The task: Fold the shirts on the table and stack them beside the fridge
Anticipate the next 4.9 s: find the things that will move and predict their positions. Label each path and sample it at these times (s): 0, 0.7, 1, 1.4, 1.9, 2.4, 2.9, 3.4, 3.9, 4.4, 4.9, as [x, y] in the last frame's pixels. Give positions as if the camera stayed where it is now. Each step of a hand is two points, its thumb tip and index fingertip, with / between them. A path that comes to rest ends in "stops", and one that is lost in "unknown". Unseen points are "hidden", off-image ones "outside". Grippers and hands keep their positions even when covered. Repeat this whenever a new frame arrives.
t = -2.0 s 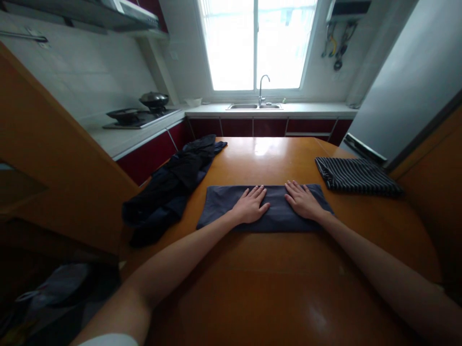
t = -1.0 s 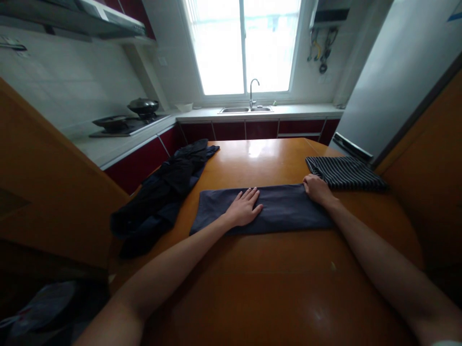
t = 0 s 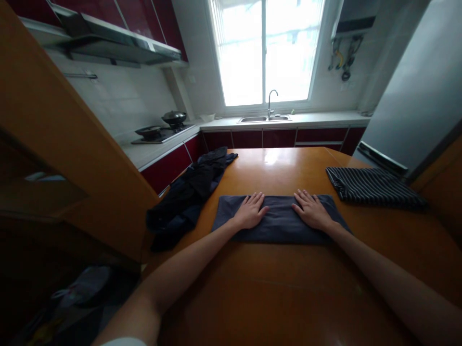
gray shirt: [279, 219] [279, 219] [279, 219] [277, 215] [279, 213] [277, 209] [279, 165] [278, 210] stops
left hand: [268, 208]/[265, 196] [255, 210]/[257, 198] [241, 202]/[242, 194] [239, 202]/[231, 201] [234, 202]/[233, 200] [232, 195]/[231, 194] [230, 172]/[231, 172] [222, 225]/[222, 225] [278, 202]/[282, 191] [279, 206]/[282, 195] [280, 206]/[283, 194]
right hand: [292, 205]/[292, 195] [293, 204]/[294, 195] [302, 200]/[300, 195] [310, 201]/[309, 198] [315, 203]/[316, 201] [317, 196]/[317, 196] [328, 167]/[327, 166] [346, 233]/[340, 231] [282, 200]/[278, 189] [292, 202]/[297, 191] [312, 200]/[317, 188]

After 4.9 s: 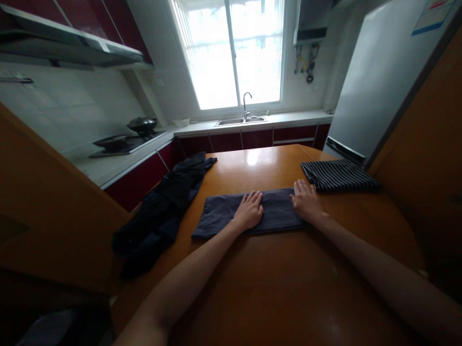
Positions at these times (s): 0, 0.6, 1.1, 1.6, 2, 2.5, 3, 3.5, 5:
gray shirt: [261, 213] [261, 213] [261, 213] [261, 213] [260, 207] [264, 208] [250, 211] [233, 215] [225, 216]
left hand: [263, 206]/[264, 194] [222, 208]/[217, 200] [271, 205]/[270, 193] [280, 222]/[283, 207] [285, 235]/[295, 223] [265, 204]/[260, 192] [263, 204]/[262, 192] [235, 183]/[239, 179] [210, 215]/[211, 201]
right hand: [291, 196]/[294, 184] [278, 205]/[279, 192] [283, 201]/[282, 193] [306, 196]/[310, 196] [301, 197]/[304, 198] [303, 187]/[302, 187] unknown

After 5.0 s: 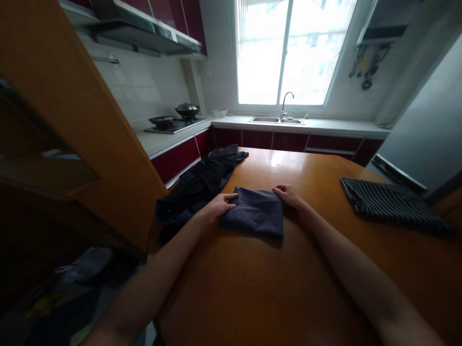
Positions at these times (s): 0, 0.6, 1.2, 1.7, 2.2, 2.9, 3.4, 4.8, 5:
left hand: [238, 206]/[240, 193] [252, 194]/[255, 186] [266, 203]/[259, 191] [254, 202]/[249, 190] [248, 199]/[243, 189] [250, 200]/[244, 189] [264, 213]/[264, 199] [280, 233]/[285, 217] [288, 244]/[295, 233]
right hand: [273, 189]/[272, 192] [274, 189]/[273, 190] [281, 186]/[277, 185] [275, 199]/[275, 192] [275, 235]/[264, 212] [284, 235]/[266, 217] [274, 220]/[269, 204] [287, 197]/[279, 192] [285, 196]/[277, 190]

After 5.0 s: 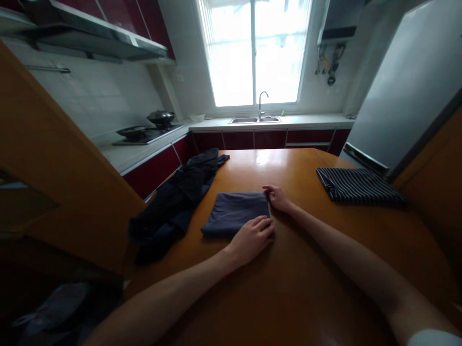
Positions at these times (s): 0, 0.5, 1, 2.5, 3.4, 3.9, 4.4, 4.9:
gray shirt: [238, 211] [244, 208] [287, 229] [310, 223] [377, 158] [366, 176] [360, 177] [355, 182]
left hand: [272, 241]/[278, 229] [267, 236]/[270, 232] [252, 222]/[262, 216] [283, 230]/[273, 210] [345, 161]/[332, 153] [344, 180]/[336, 171] [340, 179]/[333, 170] [355, 200]/[356, 186]
right hand: [267, 194]/[259, 189] [277, 198]/[274, 199] [300, 247]/[299, 255] [315, 206]/[310, 203] [389, 151]/[387, 153] [372, 170]/[370, 173] [369, 170]/[372, 165] [351, 173]/[356, 168]

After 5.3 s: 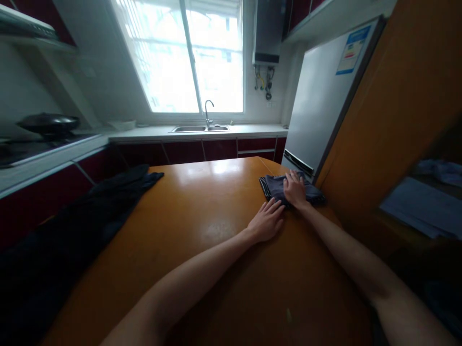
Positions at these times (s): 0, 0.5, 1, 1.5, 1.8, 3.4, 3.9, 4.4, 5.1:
black shirt: [87, 215] [87, 215] [87, 215] [87, 215] [91, 231] [174, 230] [175, 227] [167, 229] [220, 219]
left hand: [284, 221]/[287, 207] [203, 232]/[206, 219] [191, 239]/[197, 227] [121, 213]/[122, 206] [83, 234]/[74, 226] [153, 227]/[148, 216] [144, 225]/[147, 226] [142, 224]/[142, 224] [149, 227]/[151, 219]
right hand: [286, 180]/[285, 173] [228, 226]/[227, 215] [196, 242]/[194, 229] [201, 242]/[199, 231] [201, 241]/[198, 230] [206, 214]/[200, 217] unknown

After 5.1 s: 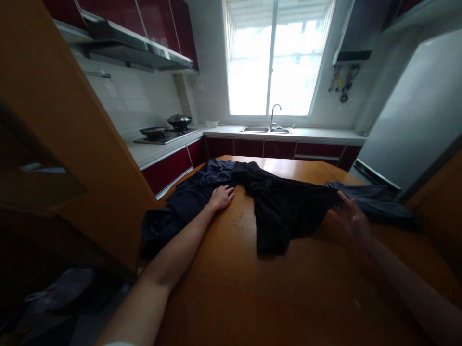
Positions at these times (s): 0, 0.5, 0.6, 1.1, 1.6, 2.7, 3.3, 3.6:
black shirt: [284, 204] [293, 214] [295, 216] [295, 219] [293, 217] [277, 216] [273, 238] [275, 240]
navy blue shirt: [188, 200] [193, 198] [193, 194] [184, 191] [189, 195] stops
left hand: [233, 193]/[234, 189] [241, 190]/[243, 186] [244, 186]/[247, 183] [232, 174]/[230, 170] [271, 191]/[272, 183] [245, 252]/[255, 238] [240, 212]/[243, 204] [236, 212]/[238, 202]

